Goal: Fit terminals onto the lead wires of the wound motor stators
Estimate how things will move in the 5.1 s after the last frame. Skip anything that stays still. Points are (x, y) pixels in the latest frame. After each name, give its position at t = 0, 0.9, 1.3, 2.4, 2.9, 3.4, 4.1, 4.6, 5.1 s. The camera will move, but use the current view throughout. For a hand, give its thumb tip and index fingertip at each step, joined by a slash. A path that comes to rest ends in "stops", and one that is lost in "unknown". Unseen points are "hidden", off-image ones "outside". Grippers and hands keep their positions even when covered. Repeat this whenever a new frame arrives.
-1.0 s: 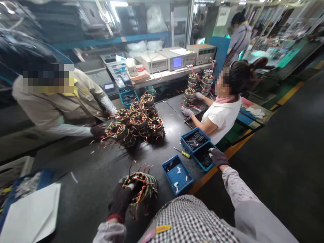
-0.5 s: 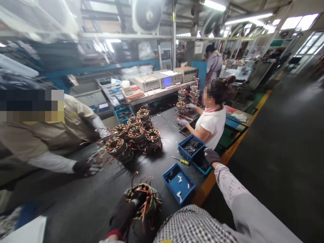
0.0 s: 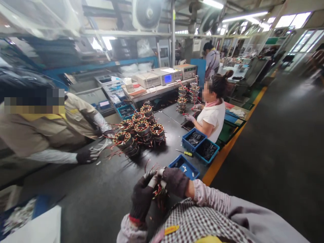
wound motor stator with lead wires: (158, 189) (156, 185) (155, 184) hidden (158, 182) (152, 182) (156, 182) stops
thin black insulating sleeve: hidden hidden hidden hidden hidden hidden (172, 179) (166, 176) (165, 176)
left hand: (159, 176)/(158, 174) (152, 184)/(147, 178) (151, 185)/(146, 178) unknown
right hand: (159, 182)/(156, 182) (173, 178)/(171, 178) (170, 180)/(167, 180) (207, 154)/(206, 155) (189, 157)/(187, 155) (164, 180)/(161, 176) (175, 182)/(173, 181) (170, 182)/(171, 183) (168, 180)/(165, 178)

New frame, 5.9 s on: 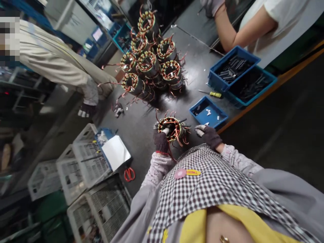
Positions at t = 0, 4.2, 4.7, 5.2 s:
wound motor stator with lead wires: (171, 130) (164, 141) stops
white paper notebook: (116, 153) hidden (139, 155) (140, 148)
right hand: (195, 131)/(193, 130) (160, 168)/(144, 168) unknown

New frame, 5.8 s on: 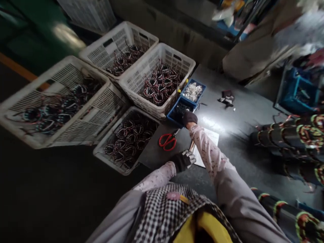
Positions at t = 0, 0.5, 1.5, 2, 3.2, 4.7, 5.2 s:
white pen with black tip: hidden (199, 108) (221, 161) (210, 159) (208, 159) (212, 163) (211, 167)
right hand: (184, 115)/(184, 114) (194, 114)/(195, 106) (225, 160)/(217, 155) (208, 155)/(206, 152) (203, 153)/(201, 152) (205, 156)/(203, 154) (205, 160)/(203, 158)

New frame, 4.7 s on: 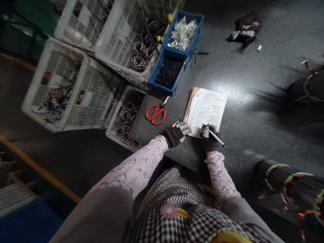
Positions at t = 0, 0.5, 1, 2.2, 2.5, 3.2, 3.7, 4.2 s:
white pen with black tip: (215, 136) (214, 141) (203, 144) (207, 143) stops
right hand: (205, 128)/(204, 126) (204, 133)/(204, 131) (197, 136)/(196, 134) (200, 135)/(199, 134) stops

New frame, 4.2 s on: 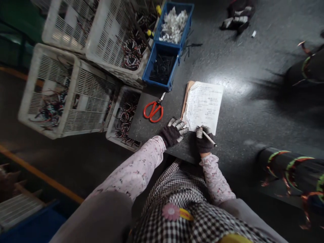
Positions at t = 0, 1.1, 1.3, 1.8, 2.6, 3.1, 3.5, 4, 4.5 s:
white pen with black tip: (207, 136) (213, 144) (207, 137) (220, 131) stops
right hand: (200, 129)/(199, 128) (214, 133)/(216, 127) (208, 132)/(215, 126) (214, 128)/(223, 121) (213, 129)/(219, 121) stops

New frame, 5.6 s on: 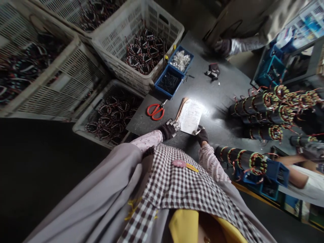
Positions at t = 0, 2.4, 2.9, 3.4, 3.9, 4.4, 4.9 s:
wound motor stator with lead wires: (257, 163) (257, 163) (257, 163) (246, 158) (258, 166) (260, 166) (262, 167)
white paper notebook: (189, 116) hidden (177, 78) stops
right hand: (194, 132)/(197, 126) (178, 134)/(175, 127) (276, 178)/(273, 174) unknown

